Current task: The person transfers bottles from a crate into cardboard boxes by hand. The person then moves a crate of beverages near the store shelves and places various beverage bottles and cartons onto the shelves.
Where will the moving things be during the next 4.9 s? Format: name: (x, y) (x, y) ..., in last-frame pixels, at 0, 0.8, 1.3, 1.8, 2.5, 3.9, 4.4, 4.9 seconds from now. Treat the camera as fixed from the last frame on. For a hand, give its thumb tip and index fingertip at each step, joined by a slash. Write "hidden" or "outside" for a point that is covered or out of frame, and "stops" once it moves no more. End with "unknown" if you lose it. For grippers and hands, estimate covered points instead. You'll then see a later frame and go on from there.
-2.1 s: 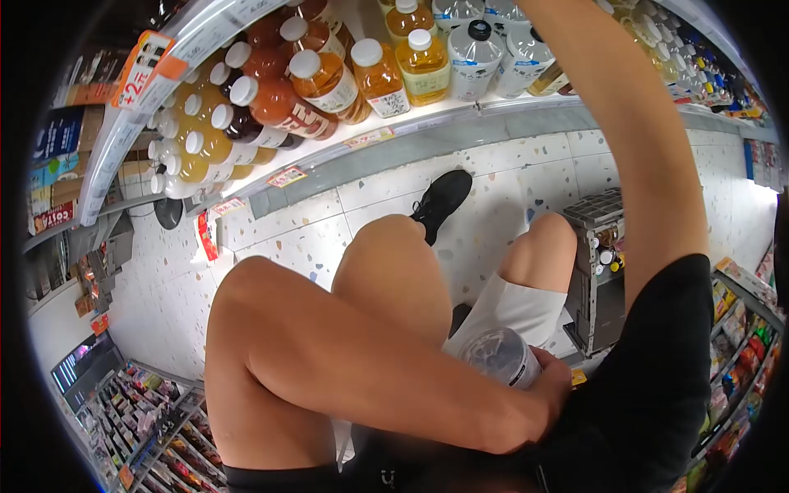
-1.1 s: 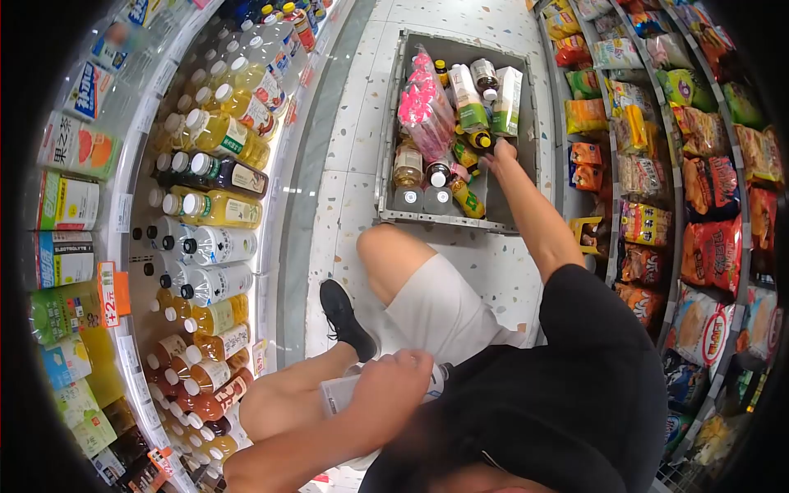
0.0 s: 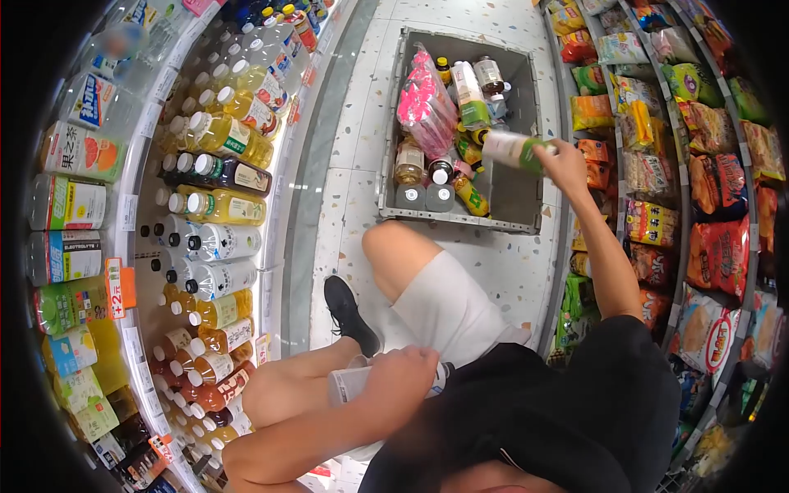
clear white-label bottle with black cap: (382, 383) (386, 385) (388, 385) (377, 368) (385, 382) (287, 339) hidden hidden
clear white-label bottle with black cap: hidden (499, 103) (512, 103) (443, 81) hidden hidden hidden hidden
white and green coconut water carton: (515, 150) (497, 164) stops
left hand: (410, 386)/(420, 355) (410, 388)/(419, 358) (413, 387)/(420, 356) (429, 374)/(431, 348) (400, 411)/(406, 385) (286, 305)/(266, 294) (331, 338)/(317, 325) (233, 341)/(234, 362)
right hand: (534, 147)/(545, 147) (496, 116)/(504, 105) (521, 77)/(528, 74) (496, 42)/(485, 47) (136, 246)/(139, 245) (294, 258)/(294, 268) (159, 273)/(161, 284) (219, 323)/(225, 321)

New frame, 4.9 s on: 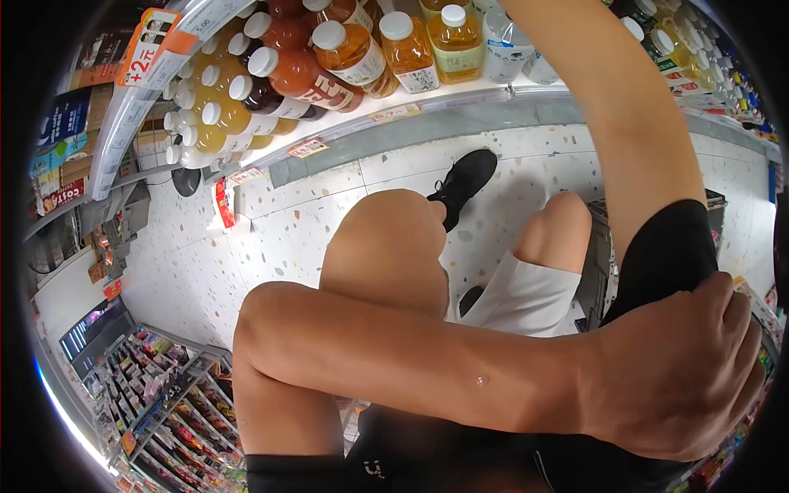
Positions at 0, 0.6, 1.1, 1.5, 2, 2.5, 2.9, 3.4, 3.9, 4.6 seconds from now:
white and green coconut water carton: (638, 306) (638, 306) (638, 306) (638, 306) (638, 306) (638, 306) (622, 298) (630, 321) (640, 340) (639, 314)
white and green coconut water carton: (681, 285) (681, 285) (681, 285) (680, 272) (692, 336) (631, 338) (637, 360) (637, 355) (663, 314) (660, 310)
left hand: (725, 377)/(710, 376) (642, 346)/(653, 325) (615, 338)/(633, 311) (635, 328)/(647, 301) (683, 330)/(688, 297) (641, 355)/(627, 331) (647, 384)/(638, 334) (650, 381)/(636, 324) (682, 336)/(664, 320) (686, 336)/(670, 305)
right hand: (728, 322)/(727, 329) (664, 169)/(662, 166) (671, 306)/(672, 309) (666, 276)/(670, 286) (666, 345)/(665, 340) (648, 295)/(667, 290) (619, 302)/(631, 290) (620, 329)/(634, 313) (648, 334)/(639, 294) (655, 305)/(642, 263)

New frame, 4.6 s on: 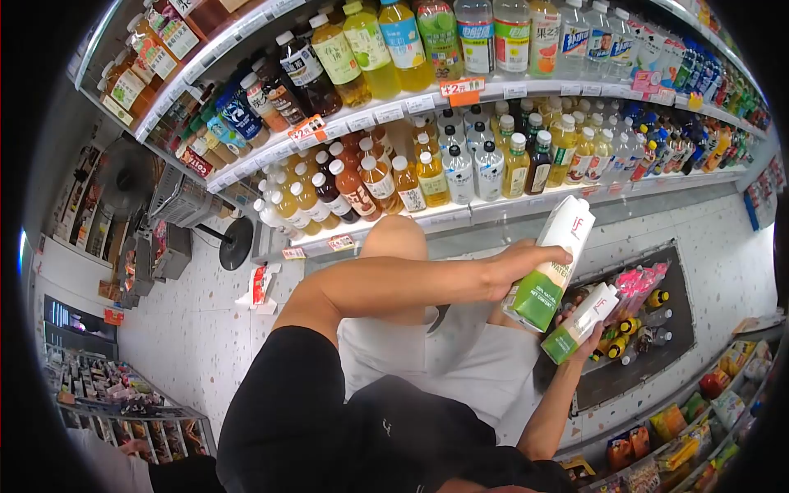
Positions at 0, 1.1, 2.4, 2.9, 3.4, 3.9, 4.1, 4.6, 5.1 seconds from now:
white and green coconut water carton: (579, 323) (575, 318) (574, 317) (573, 313) (563, 315) (494, 291) (482, 285) (483, 292) (484, 294)
white and green coconut water carton: (550, 264) (539, 283) (486, 272) (469, 270) (466, 280) (456, 276) stops
left hand: (569, 258)/(565, 266) (559, 280)/(551, 280) (481, 294)/(496, 260) (458, 286)/(468, 266) (459, 291)/(472, 273) (446, 290)/(451, 273) (435, 282)/(437, 276) (405, 223)/(417, 244) (406, 221)/(413, 245)
right hand: (603, 323)/(581, 298) (597, 316)/(575, 296) (598, 315)/(574, 294) (598, 318)/(575, 294) (586, 321)/(574, 297) (486, 304)/(503, 282) (474, 298)/(489, 279) (475, 302)/(490, 285) (476, 305)/(491, 287)

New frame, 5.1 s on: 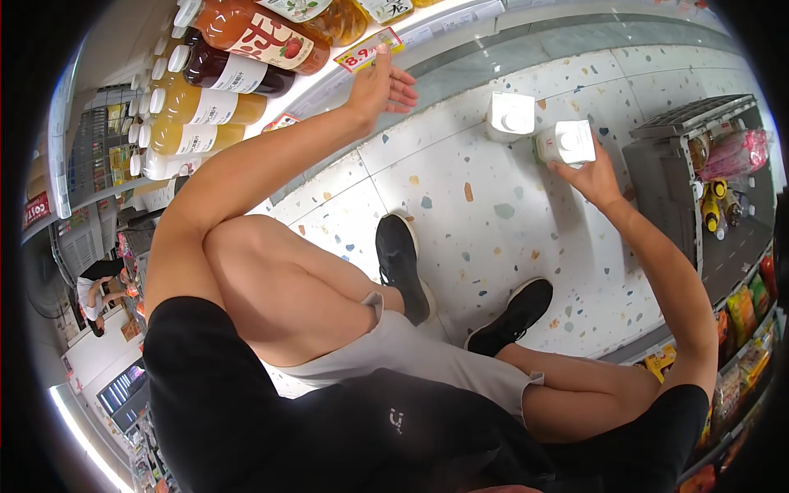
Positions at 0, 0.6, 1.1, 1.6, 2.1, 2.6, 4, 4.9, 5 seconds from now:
white and green coconut water carton: (510, 116) (510, 116) (510, 116) (510, 116) (510, 116) (510, 116) outside outside outside
amber tea bottle with white cap: (385, 7) (385, 7) (385, 7) (385, 7) outside (561, 93) (560, 100) stops
left hand: (382, 44)/(410, 83) (410, 50)/(400, 41) (374, 47)/(370, 41) (367, 50)/(363, 52) (365, 49)/(361, 47) unknown
right hand: (555, 164)/(569, 130) (558, 169)/(575, 130) (570, 166)/(576, 114) outside outside (566, 85)/(564, 63) outside (548, 137)/(534, 87) (564, 165)/(549, 118)

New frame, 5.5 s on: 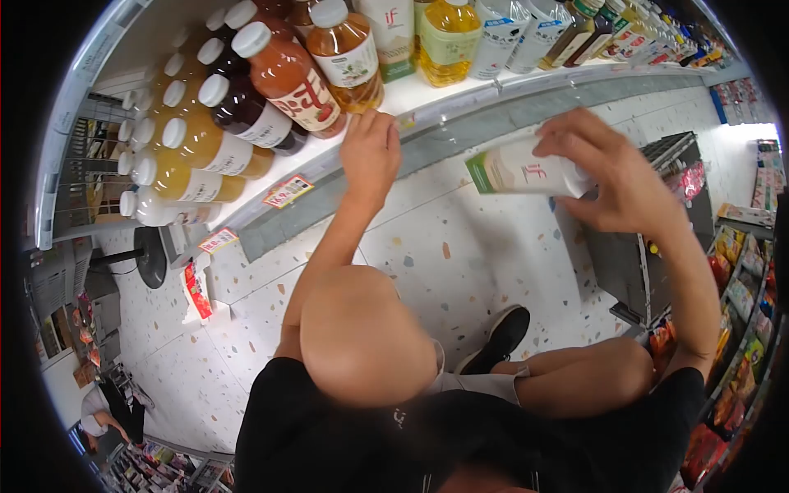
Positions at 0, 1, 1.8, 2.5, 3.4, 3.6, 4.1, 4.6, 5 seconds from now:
white and green coconut water carton: (530, 169) (398, 48) (404, 55) stops
left hand: (393, 127)/(392, 124) (394, 129)/(391, 119) (442, 123)/(444, 111) (612, 215)/(609, 215) (766, 222)/(769, 179) (757, 216)/(770, 183) (629, 230)/(647, 224) (574, 223)/(580, 217) (568, 213)/(569, 210)
right hand: (570, 192)/(548, 149) (422, 30)/outside (518, 53)/(506, 19) (696, 238)/(689, 241) (683, 252)/(679, 259) (677, 250)/(675, 255) (672, 260)/(671, 264) (677, 226)/(683, 225) (688, 227)/(695, 232)

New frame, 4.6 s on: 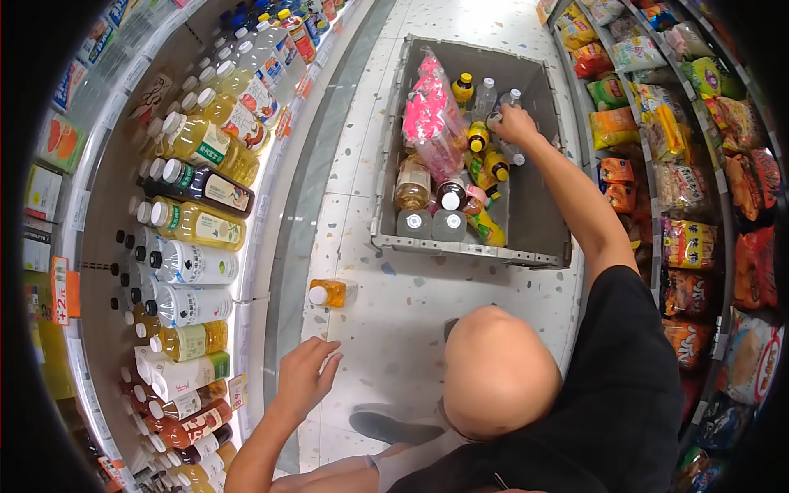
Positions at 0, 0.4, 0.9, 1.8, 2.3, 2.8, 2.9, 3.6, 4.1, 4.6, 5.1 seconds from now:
dark red drink bottle with cream label: (499, 123) (496, 113) (382, 271) (405, 307) (403, 310) (409, 305) (410, 304) (411, 307) (410, 314) stops
yellow bottle with yellow cap: (478, 136) (478, 136) (478, 136) (478, 136) (486, 114) stops
yellow bottle with yellow cap: (496, 163) (496, 163) (496, 163) (496, 163) (496, 163) (490, 147) (488, 142) (495, 130) stops
yellow bottle with yellow cap: (483, 176) (483, 176) (483, 176) (483, 176) (483, 176) (483, 176) (483, 176) (483, 176) (483, 176) (476, 166) (482, 144)
yellow bottle with yellow cap: (486, 227) (486, 227) (486, 227) (486, 227) (486, 227) (486, 227) (486, 227) (486, 227) (513, 237) (503, 236) (503, 236)
left hand: (338, 358)/(337, 348) (327, 357)/(330, 349) (367, 240)/(376, 235) (396, 274)/(408, 282) (397, 276)/(402, 280) (406, 273)/(408, 275) (406, 271)/(409, 275) (407, 273)/(410, 276) (408, 282)/(411, 286) (411, 280)/(412, 281) (405, 283)/(407, 285)
right hand: (497, 122)/(502, 111) (497, 117)/(512, 105) (414, 291)/(406, 255) (496, 119)/(505, 112) (488, 107)/(492, 95) (489, 169)/(494, 156) (489, 149)/(494, 139) (473, 228)/(484, 218) (498, 245)/(510, 238) (483, 184)/(492, 169) (476, 143)/(493, 137)

